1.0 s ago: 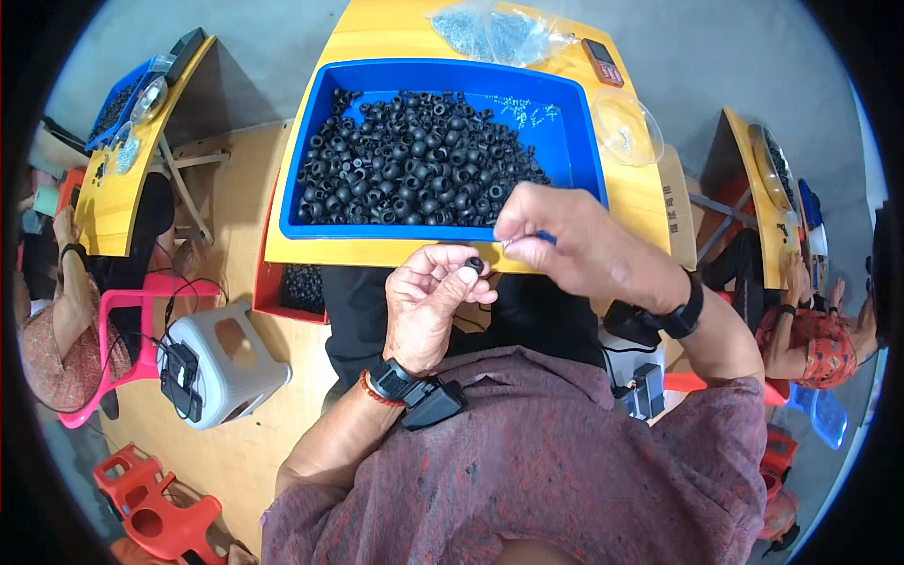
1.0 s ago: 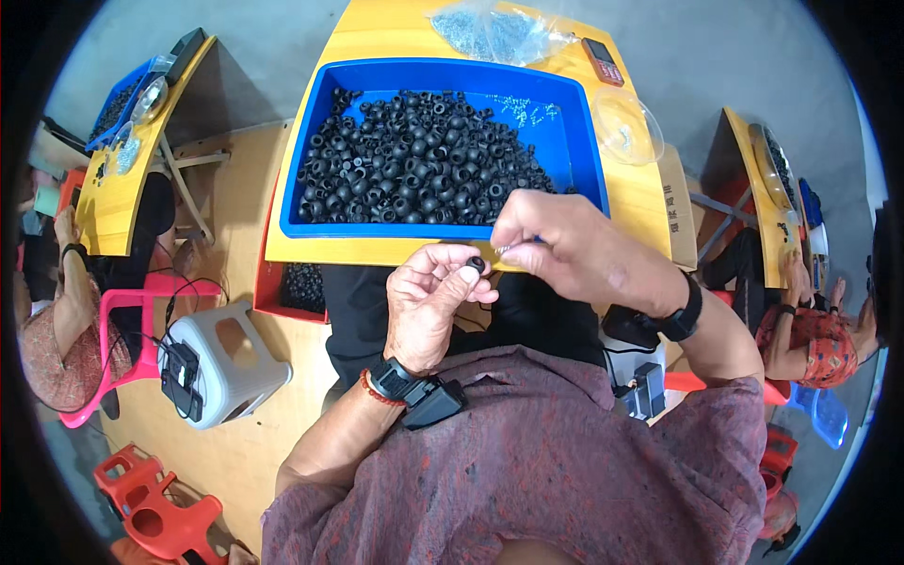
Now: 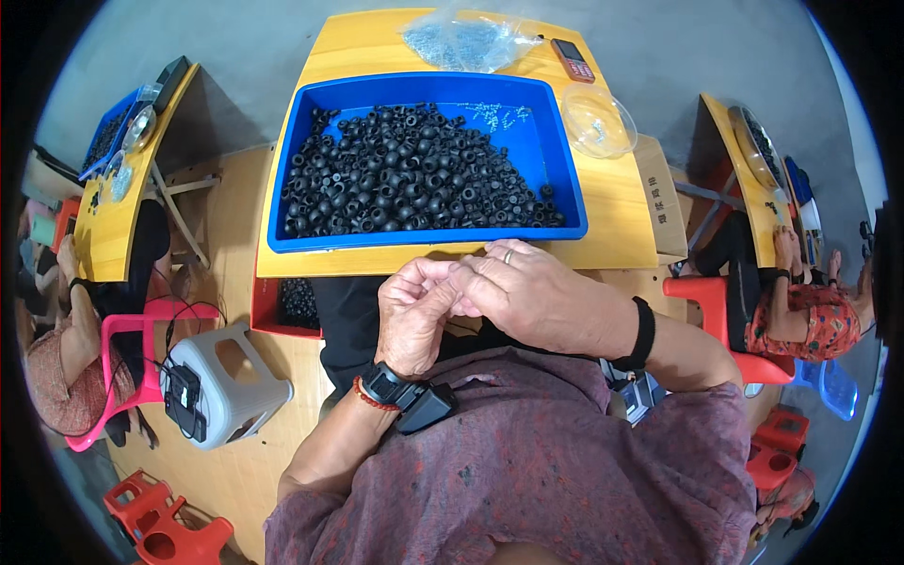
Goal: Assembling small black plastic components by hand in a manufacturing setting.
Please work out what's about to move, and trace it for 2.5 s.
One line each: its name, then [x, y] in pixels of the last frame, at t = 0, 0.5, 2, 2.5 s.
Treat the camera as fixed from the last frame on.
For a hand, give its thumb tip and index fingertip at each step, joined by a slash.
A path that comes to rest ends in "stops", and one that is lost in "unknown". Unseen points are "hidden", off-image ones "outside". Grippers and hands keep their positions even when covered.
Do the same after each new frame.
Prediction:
right hand: [482, 307]/[465, 276] [480, 293]/[463, 264] [539, 193]/[531, 187] [531, 194]/[529, 190]

